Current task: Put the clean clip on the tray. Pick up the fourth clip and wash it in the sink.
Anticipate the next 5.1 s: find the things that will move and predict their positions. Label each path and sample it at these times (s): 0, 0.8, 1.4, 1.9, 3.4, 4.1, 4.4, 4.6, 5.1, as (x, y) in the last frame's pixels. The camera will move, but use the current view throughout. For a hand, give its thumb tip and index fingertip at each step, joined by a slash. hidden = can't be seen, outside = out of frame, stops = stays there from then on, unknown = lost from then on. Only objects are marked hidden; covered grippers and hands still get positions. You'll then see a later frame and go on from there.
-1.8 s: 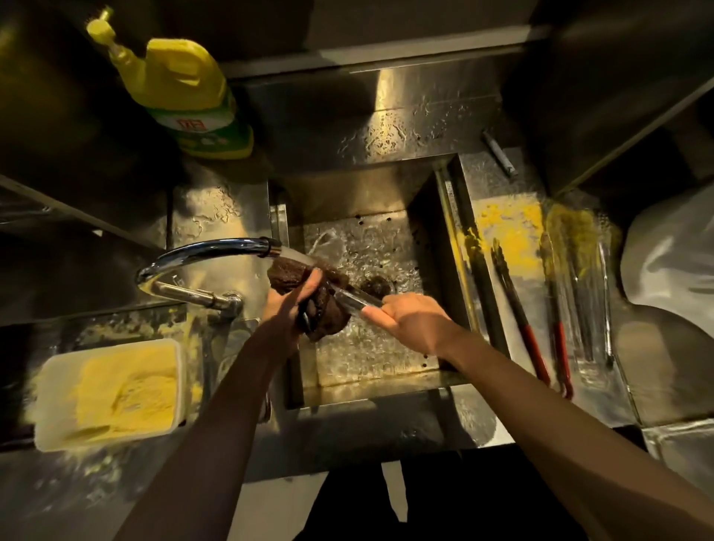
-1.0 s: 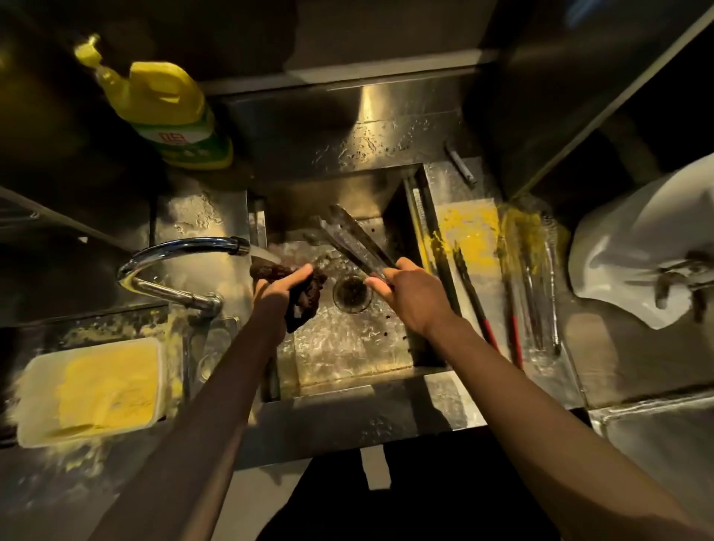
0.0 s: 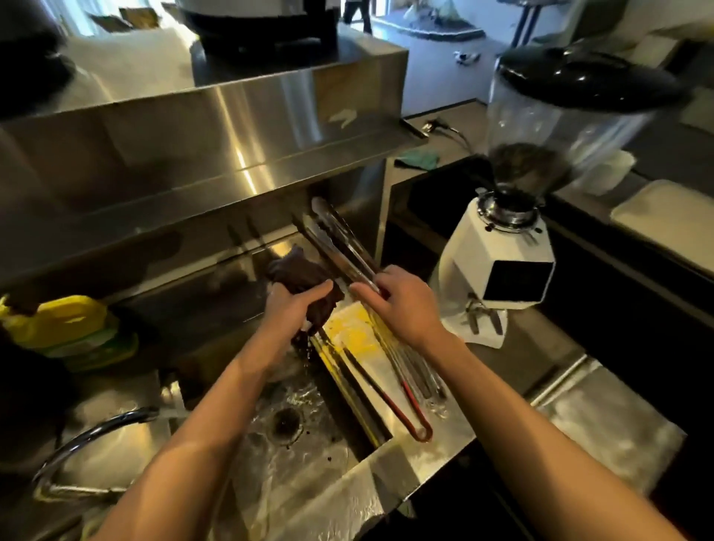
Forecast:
dark brown cleaning cloth: (306, 284) (670, 276) outside outside (464, 269) (351, 356) (350, 370) (351, 371) (324, 386)
red-handled metal tongs: (359, 268) outside outside outside hidden hidden hidden hidden hidden
red-handled metal tongs: (393, 390) (393, 390) (393, 390) (393, 390) (393, 390) (393, 390) (393, 391) (388, 391) (368, 369)
left hand: (332, 280)/(318, 269) outside/(696, 296) outside outside (489, 265)/(478, 263) (351, 364)/(360, 357) (344, 376)/(355, 361) (344, 377)/(355, 364) (317, 393)/(326, 368)
right hand: (354, 284)/(372, 302) outside outside outside (514, 243)/(517, 256) (386, 343)/(390, 343) (370, 373)/(381, 355) (376, 377)/(382, 364) (367, 380)/(363, 372)

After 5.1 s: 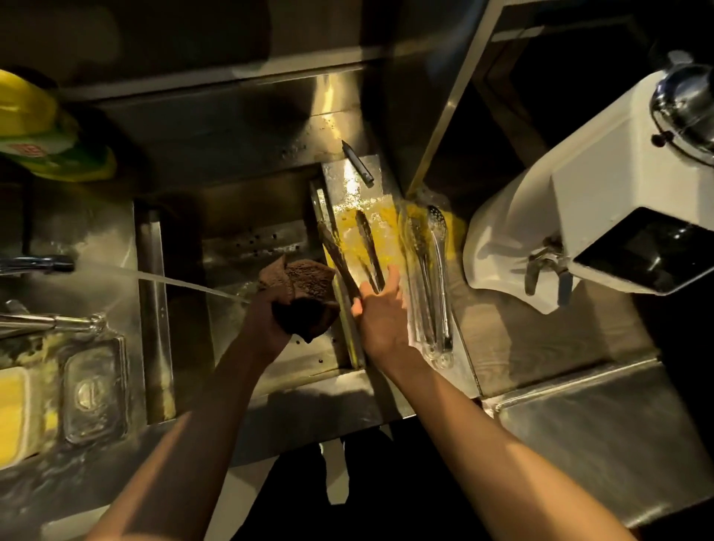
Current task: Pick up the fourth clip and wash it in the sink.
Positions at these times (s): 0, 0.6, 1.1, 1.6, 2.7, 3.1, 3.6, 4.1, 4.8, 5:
dark brown cleaning cloth: (301, 296) (185, 302) (176, 302) (177, 299) (176, 304) (176, 305) (170, 298) (165, 302) (175, 304) (159, 304)
red-handled metal tongs: (368, 288) (247, 302) (224, 297) (219, 300) (217, 306) (195, 299) (215, 292) (213, 296) (215, 293) (233, 289)
left hand: (290, 301)/(309, 276) (180, 291)/(184, 289) (173, 270)/(175, 279) (176, 269)/(191, 272) (162, 296)/(156, 290) (170, 265)/(179, 270) (177, 284)/(172, 278) (171, 284)/(163, 284) (176, 273)/(188, 282) (161, 275)/(169, 284)
right hand: (361, 301)/(360, 289) (243, 304)/(247, 316) (213, 306)/(231, 315) (212, 308)/(229, 319) (212, 311)/(222, 321) (185, 301)/(207, 322) (211, 292)/(238, 311) (202, 297)/(233, 318) (200, 297)/(233, 314) (225, 295)/(259, 307)

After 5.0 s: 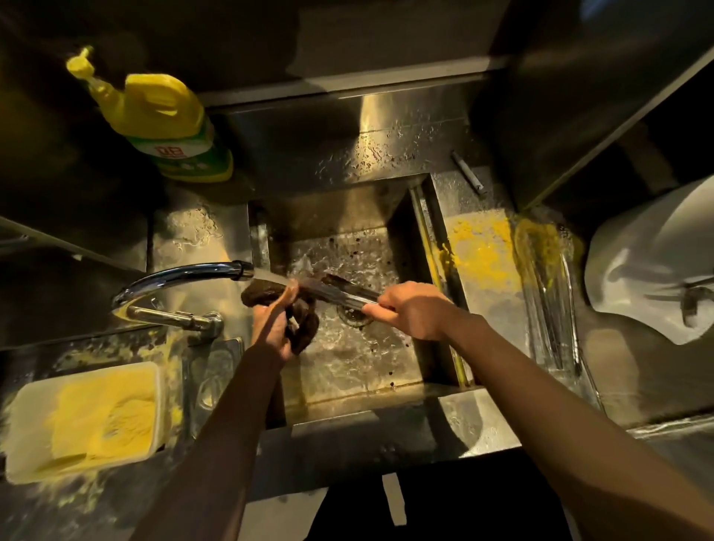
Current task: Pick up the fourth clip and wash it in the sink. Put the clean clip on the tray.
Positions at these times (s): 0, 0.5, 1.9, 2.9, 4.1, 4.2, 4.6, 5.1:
dark brown cleaning cloth: (292, 310) (341, 301) outside hidden outside outside outside (610, 302)
red-handled metal tongs: (368, 300) (414, 285) outside hidden outside outside outside hidden
left hand: (298, 281)/(300, 290) (364, 282)/(356, 286) outside unknown
right hand: (364, 306)/(394, 320) (410, 292)/(425, 297) outside unknown

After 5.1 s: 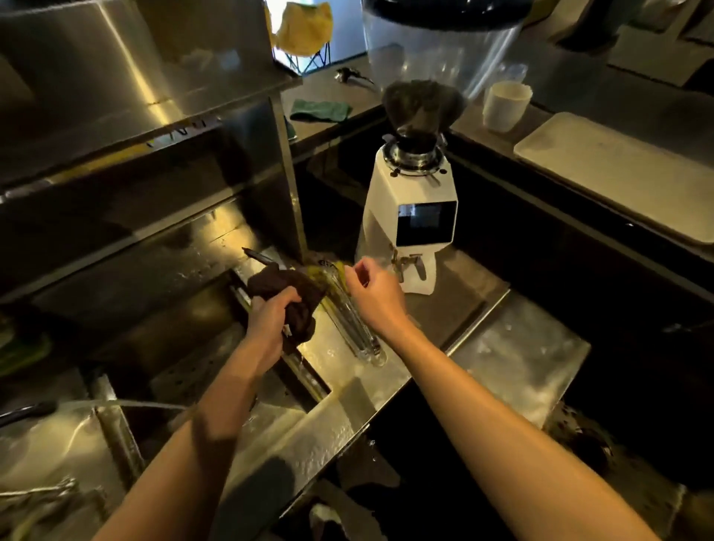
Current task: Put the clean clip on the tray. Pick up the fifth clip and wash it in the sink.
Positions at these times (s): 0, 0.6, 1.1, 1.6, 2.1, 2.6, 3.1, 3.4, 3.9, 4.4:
dark brown cleaning cloth: (288, 294) (303, 303) (304, 310) (294, 316) (264, 327) (164, 395) (116, 430) (120, 426) (105, 433) (105, 431)
clear plastic tongs: (348, 318) (348, 318) (348, 318) (336, 317) (305, 308) (221, 366) (182, 408) (178, 420) (180, 401) (176, 398)
left hand: (301, 295)/(294, 289) (302, 312)/(316, 299) (306, 318)/(313, 314) (296, 327)/(303, 319) (261, 335)/(274, 318) (163, 392)/(173, 382) (96, 412)/(119, 406) (117, 390)/(123, 400) (116, 403)/(121, 409) (88, 411)/(88, 425)
right hand: (345, 265)/(350, 281) (345, 291)/(353, 293) (349, 297)/(356, 307) (337, 321)/(341, 320) (308, 320)/(317, 322) (227, 368)/(237, 375) (181, 409)/(206, 415) (178, 430)/(201, 440) (183, 405)/(220, 397) (172, 402)/(215, 401)

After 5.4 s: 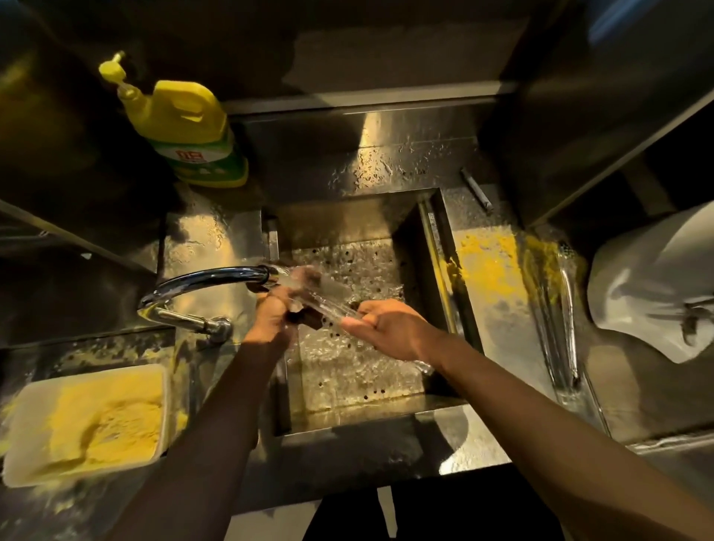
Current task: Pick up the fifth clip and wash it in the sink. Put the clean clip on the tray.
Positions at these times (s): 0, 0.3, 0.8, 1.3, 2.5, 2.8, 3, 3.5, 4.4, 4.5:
dark brown cleaning cloth: (297, 299) (299, 318) (318, 304) (347, 305) outside outside outside outside outside outside
clear plastic tongs: (346, 315) (347, 313) (384, 299) (400, 267) outside hidden hidden outside outside outside
left hand: (302, 286)/(312, 280) (292, 287)/(295, 290) (301, 266)/(314, 277) (351, 278)/(357, 288) outside outside outside outside outside outside
right hand: (342, 319)/(373, 346) (346, 319)/(377, 341) (390, 305)/(418, 321) (396, 284)/(414, 305) outside outside unknown

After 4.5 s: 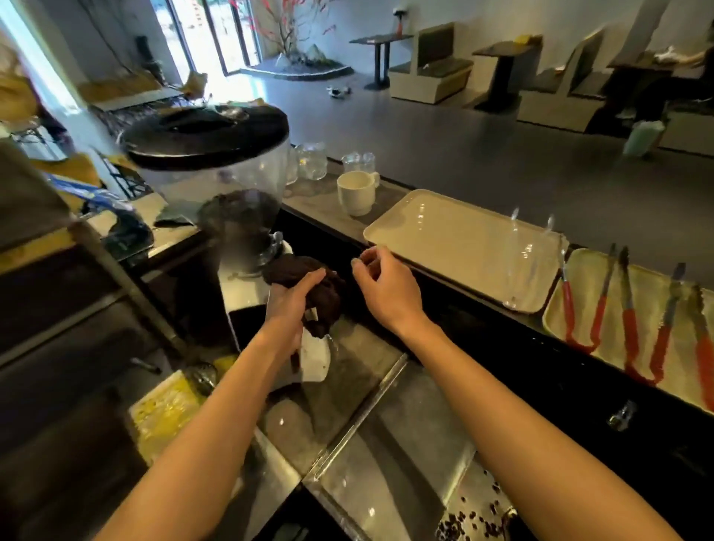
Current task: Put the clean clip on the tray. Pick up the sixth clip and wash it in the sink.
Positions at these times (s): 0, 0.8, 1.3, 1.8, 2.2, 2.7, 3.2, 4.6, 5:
dark brown cleaning cloth: (306, 288) (53, 466) (115, 465) (144, 451) (120, 452) (27, 517) outside outside outside
steel tongs with perforated tips: hidden hidden (228, 402) (230, 404) (210, 408) (119, 472) outside outside outside
left hand: (324, 267)/(319, 268) (54, 462)/(78, 448) (118, 469)/(139, 455) (143, 458)/(156, 447) (112, 456)/(126, 441) (6, 518)/(33, 496) outside outside outside
right hand: (355, 258)/(361, 259) (97, 411)/(108, 416) (202, 418)/(218, 410) (214, 408)/(223, 410) (192, 422)/(203, 415) (85, 479)/(98, 491) outside outside outside

